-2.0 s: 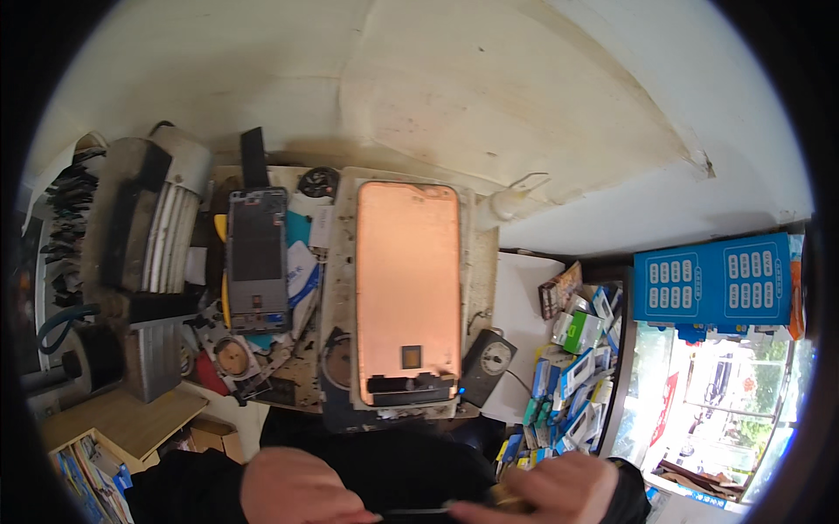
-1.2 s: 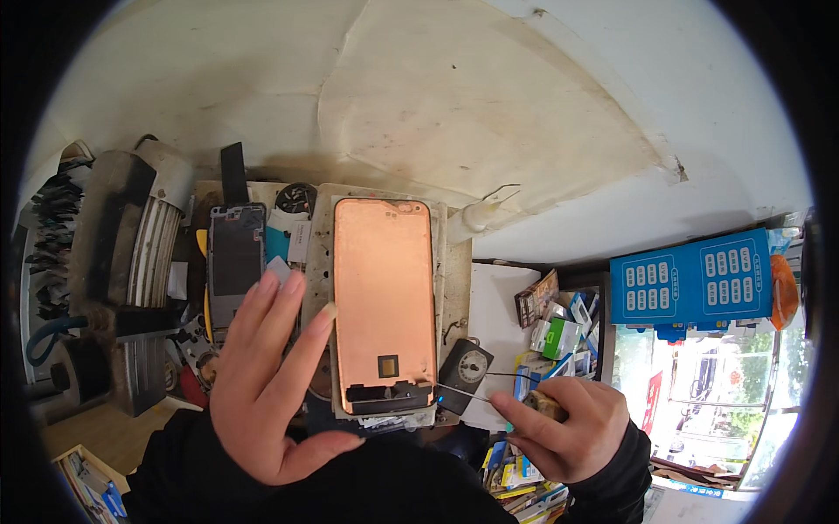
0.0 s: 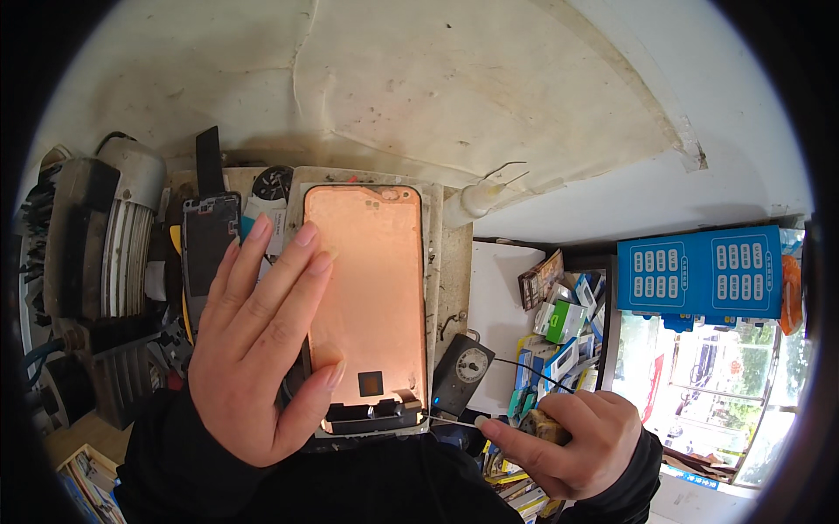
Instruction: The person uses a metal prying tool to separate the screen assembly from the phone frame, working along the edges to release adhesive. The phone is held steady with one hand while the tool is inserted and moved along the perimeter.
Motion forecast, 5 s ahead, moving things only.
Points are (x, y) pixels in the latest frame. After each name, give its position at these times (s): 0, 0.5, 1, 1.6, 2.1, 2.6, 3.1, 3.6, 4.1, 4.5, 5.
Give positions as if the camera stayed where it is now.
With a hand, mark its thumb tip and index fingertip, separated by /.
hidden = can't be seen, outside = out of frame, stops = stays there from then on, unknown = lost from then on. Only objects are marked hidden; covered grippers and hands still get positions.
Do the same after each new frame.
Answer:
dark phone frame: (210, 254) (210, 254) (210, 254) (210, 254) (210, 254) (210, 254) (210, 254) (210, 254) (220, 257) (226, 261) (208, 261)
metal prying tool with yellowish handle: (527, 427) (530, 422) (527, 425) (523, 426) (492, 502) outside (531, 418) (476, 284) (463, 270) (453, 263) (457, 292)
left hand: (313, 367)/(314, 260) (318, 366)/(317, 262) (316, 366)/(316, 262) (318, 369)/(315, 263) outside/(391, 516) outside (271, 455)/(257, 454) (242, 387)/(189, 331) (251, 299)/(181, 242) (239, 285)/(191, 251) (209, 270)/(185, 246)
right hand: (523, 447)/(492, 423) (521, 445)/(496, 423) (517, 444)/(492, 424) (510, 456)/(490, 424) (495, 487)/(455, 494) outside (511, 403)/(528, 352) (459, 281)/(485, 253) (450, 272)/(476, 244) (441, 266)/(467, 236) (467, 293)/(496, 242)

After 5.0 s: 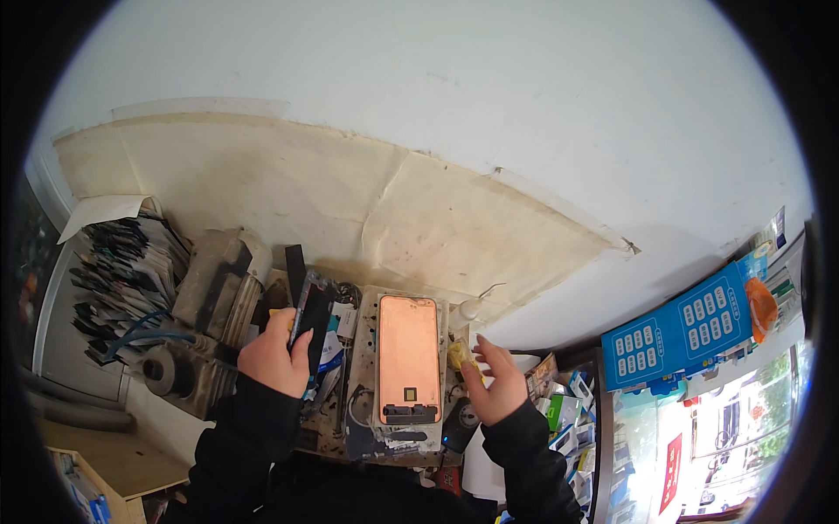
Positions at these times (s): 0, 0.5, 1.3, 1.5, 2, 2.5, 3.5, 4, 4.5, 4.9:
copper-backed phone screen assembly: (408, 360) (408, 359) (414, 357) (420, 358) (431, 354) (426, 350) hidden hidden hidden hidden
dark phone frame: (309, 327) (285, 401) (257, 480) (243, 479) (251, 480) (248, 484) hidden hidden hidden hidden
left hand: (307, 334)/(293, 315) (250, 392)/(286, 371) (222, 478)/(304, 489) (209, 474)/(292, 495) (218, 474)/(301, 496) (215, 484)/(300, 494) (196, 481)/(240, 474) (185, 448)/(220, 450) (188, 437)/(213, 444) (174, 498)/(197, 494)
right hand: (465, 365)/(482, 333) (420, 377)/(461, 326) (407, 360)/(479, 338) (410, 361)/(479, 343) (424, 361)/(471, 348) (433, 349)/(469, 327) (410, 399)/(413, 390) (406, 396)/(402, 382) (403, 387)/(392, 372) (265, 508)/(259, 480)

